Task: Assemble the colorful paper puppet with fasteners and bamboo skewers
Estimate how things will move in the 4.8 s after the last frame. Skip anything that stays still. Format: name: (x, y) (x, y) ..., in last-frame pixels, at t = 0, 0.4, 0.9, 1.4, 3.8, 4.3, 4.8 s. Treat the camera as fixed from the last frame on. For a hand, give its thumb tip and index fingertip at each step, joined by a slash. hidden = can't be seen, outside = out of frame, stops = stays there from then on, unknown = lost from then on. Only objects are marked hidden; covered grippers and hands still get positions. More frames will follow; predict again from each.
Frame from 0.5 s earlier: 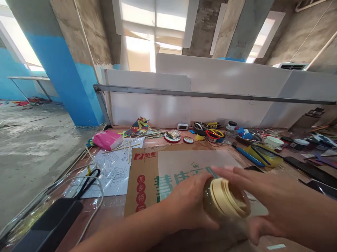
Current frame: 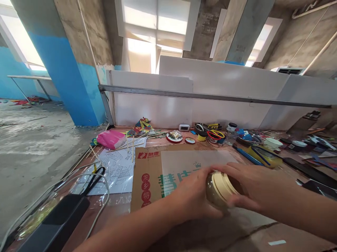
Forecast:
clear drink bottle: (217, 191) (209, 178) (189, 165) (183, 149) (120, 119) stops
cream bottle lid with loop: (227, 188) (220, 173) (202, 159) (192, 144) (119, 110) stops
crumpled white tissue: hidden hidden hidden hidden hidden (151, 127) (151, 115)
left hand: (226, 218)/(219, 169) (219, 200)/(211, 160) (198, 183)/(198, 141) (191, 162)/(183, 134) (149, 125)/(149, 124) (152, 124)/(150, 122) (150, 110)/(152, 113)
right hand: (224, 200)/(210, 172) (219, 190)/(204, 164) (200, 171)/(188, 153) (187, 150)/(180, 134) unknown

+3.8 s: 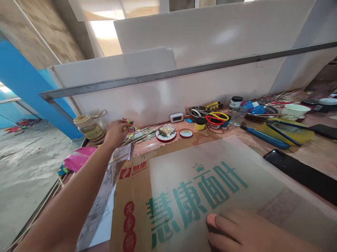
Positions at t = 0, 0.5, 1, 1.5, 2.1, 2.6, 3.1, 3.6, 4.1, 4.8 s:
crumpled white tissue: hidden (134, 129) (123, 118) (162, 149) (251, 243) (239, 228) outside outside outside outside
translucent plastic sheet: (221, 196) (221, 196) (221, 196) (221, 196) (221, 196) (221, 196) (221, 196) outside outside hidden
left hand: (129, 128)/(130, 127) (134, 125)/(132, 123) (119, 111)/(124, 114) (159, 143)/(156, 150) (225, 236)/(230, 229) (218, 220)/(219, 211) outside outside outside outside/(235, 243)

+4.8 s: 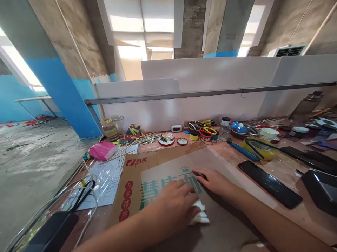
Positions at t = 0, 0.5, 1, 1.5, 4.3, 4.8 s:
crumpled white tissue: (200, 213) (180, 209) stops
clear plastic sleeve of line drawings: (103, 181) (109, 178) (113, 176) (116, 173) (112, 170) (109, 172)
left hand: (198, 210)/(198, 202) (124, 155)/(121, 151) (123, 153)/(120, 150) (131, 149)/(128, 146) (124, 143)/(124, 145) (124, 149)/(124, 147)
right hand: (197, 176)/(191, 171) (187, 192)/(181, 176) (185, 177)/(179, 166) (191, 181)/(185, 169) unknown

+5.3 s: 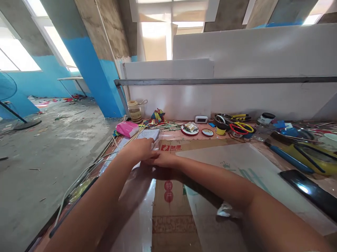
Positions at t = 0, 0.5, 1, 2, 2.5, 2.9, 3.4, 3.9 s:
clear plastic sleeve of line drawings: (134, 146) (137, 149) (133, 148) (145, 149) (169, 131) (189, 180) (191, 175) (191, 180)
left hand: (156, 155)/(152, 146) (142, 148)/(140, 146) (132, 138)/(130, 136) (140, 147)/(137, 143) unknown
right hand: (145, 162)/(142, 164) (148, 171)/(148, 172) (132, 176)/(130, 169) (145, 139)/(145, 139) (183, 123)/(182, 126) (211, 170)/(206, 164) (237, 176)/(224, 165) (246, 182)/(231, 171)

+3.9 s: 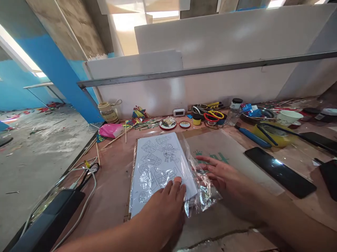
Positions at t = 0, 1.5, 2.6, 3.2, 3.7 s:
crumpled white tissue: hidden hidden (196, 186) (213, 184) (206, 166)
clear plastic sleeve of line drawings: (161, 174) (169, 171) (132, 158) (151, 164) (149, 166)
right hand: (205, 167)/(197, 158) (196, 176)/(189, 161) (196, 190)/(195, 192) (189, 152)/(190, 152) (200, 156)/(201, 158)

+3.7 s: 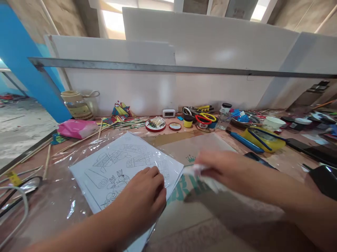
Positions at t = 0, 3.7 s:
left hand: (163, 188)/(160, 196) (158, 170)/(158, 148)
right hand: (198, 163)/(198, 166) (273, 83)/(272, 73)

